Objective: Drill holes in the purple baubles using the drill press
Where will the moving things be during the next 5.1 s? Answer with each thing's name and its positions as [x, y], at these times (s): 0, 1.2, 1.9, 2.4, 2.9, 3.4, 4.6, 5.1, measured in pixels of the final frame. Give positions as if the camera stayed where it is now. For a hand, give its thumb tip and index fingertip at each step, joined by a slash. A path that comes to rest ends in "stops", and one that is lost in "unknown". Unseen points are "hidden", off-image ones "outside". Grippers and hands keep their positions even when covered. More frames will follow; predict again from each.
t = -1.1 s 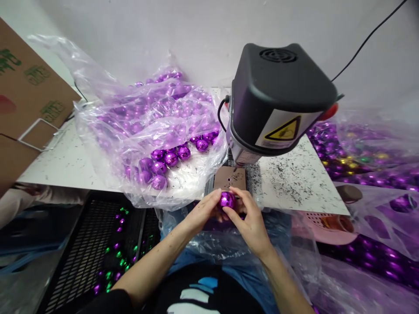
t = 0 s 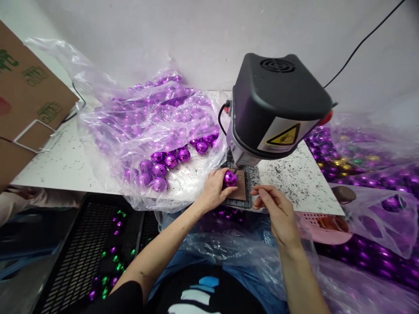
shiny purple bauble: [230, 179] [224, 175] [232, 179] [232, 179] [232, 180] [233, 180] [232, 180] [225, 215]
drill press lever with red grip: [326, 117] [326, 117] [326, 117] [334, 114] [314, 175] [303, 185] [336, 134] [336, 112]
left hand: [235, 187]/[231, 171] [228, 173]/[225, 167] [238, 184]/[234, 172] [236, 183]/[233, 172] [236, 184]/[233, 172] [237, 184]/[233, 171] [237, 185]/[234, 173] [233, 232]/[233, 205]
right hand: [261, 189]/[255, 188] [270, 197]/[265, 197] [269, 198]/[264, 197] [326, 102]/[305, 120] [296, 164]/[292, 167] [288, 169]/[280, 172] [326, 116]/[310, 128] [313, 99]/[305, 117]

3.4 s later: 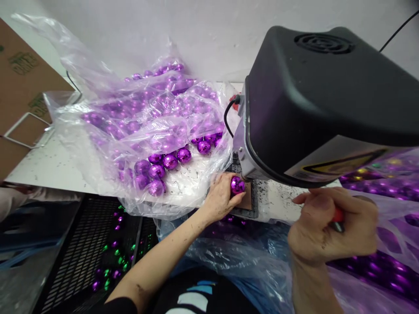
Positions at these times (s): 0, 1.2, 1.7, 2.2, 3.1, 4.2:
shiny purple bauble: [237, 185] [237, 185] [227, 227] hidden hidden hidden
shiny purple bauble: [204, 147] [204, 147] [204, 147] [198, 145] [230, 183] [237, 185]
drill press lever with red grip: [336, 215] [393, 150] [387, 115] [376, 115] [369, 119] [353, 199]
left hand: [242, 192]/[238, 177] [242, 192]/[239, 178] [236, 247]/[238, 217] [205, 153]/[209, 141] [237, 189]/[231, 173] [242, 192]/[238, 178]
right hand: [315, 190]/[301, 191] [399, 127]/[353, 138] [372, 97]/[344, 120] [357, 103]/[341, 117] [401, 92]/[347, 122] [329, 184]/[328, 187]

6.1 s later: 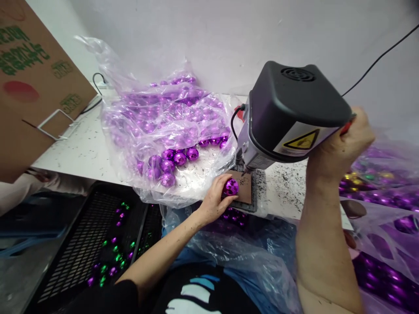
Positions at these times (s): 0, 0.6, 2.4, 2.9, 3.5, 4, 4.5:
shiny purple bauble: [230, 188] [226, 206] hidden hidden hidden hidden hidden
shiny purple bauble: [192, 154] [192, 154] [206, 163] [228, 179] [238, 181] stops
drill press lever with red grip: [346, 126] [347, 126] [357, 123] [353, 124] [349, 125] [351, 139] [318, 190]
left hand: [237, 196]/[233, 175] [232, 219]/[226, 195] [209, 168]/[209, 157] [234, 182]/[231, 172] [243, 187]/[240, 173] [244, 186]/[240, 176] [244, 186]/[241, 177]

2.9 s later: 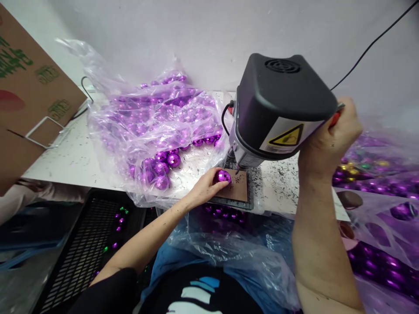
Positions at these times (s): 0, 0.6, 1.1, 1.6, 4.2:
shiny purple bauble: [223, 178] [234, 179] [234, 178] [234, 179] hidden
drill press lever with red grip: [341, 116] [337, 117] [339, 131] [309, 186] hidden
left hand: [228, 181]/[225, 170] [239, 185]/[235, 172] [239, 184]/[235, 174] [239, 184]/[236, 176] [194, 174]/[201, 166]

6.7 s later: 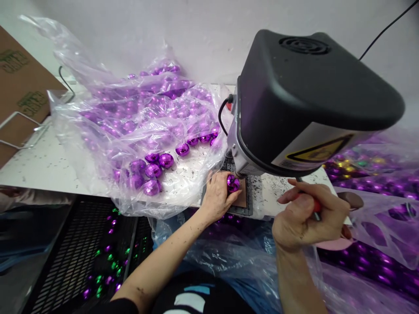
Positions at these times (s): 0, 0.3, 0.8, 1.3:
drill press lever with red grip: [314, 204] [307, 204] [382, 142] hidden
left hand: [238, 188]/[233, 177] [238, 188]/[233, 176] [238, 190]/[233, 175] [222, 223]/[218, 198]
right hand: [297, 192]/[293, 184] [299, 195]/[295, 188] [374, 130]/[327, 140] [348, 99]/[330, 124]

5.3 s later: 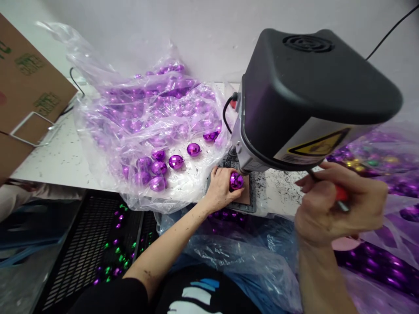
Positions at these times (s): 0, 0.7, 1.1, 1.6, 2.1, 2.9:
shiny purple bauble: [236, 181] [236, 181] [236, 181] [230, 190] hidden hidden
shiny purple bauble: [193, 149] [193, 149] [193, 149] [193, 149] [192, 149] [224, 179]
drill press lever with red grip: [339, 192] [315, 200] [295, 198] [378, 115] [380, 113] [375, 115]
left hand: [241, 187]/[237, 176] [241, 187]/[237, 176] [241, 187]/[237, 175] [239, 198]/[233, 180] [197, 149]/[196, 147] [231, 188]/[227, 173]
right hand: [316, 178]/[316, 173] [299, 188]/[290, 184] [285, 189]/[282, 185] [360, 87]/[338, 117] [350, 92]/[335, 118] [377, 87]/[338, 117]

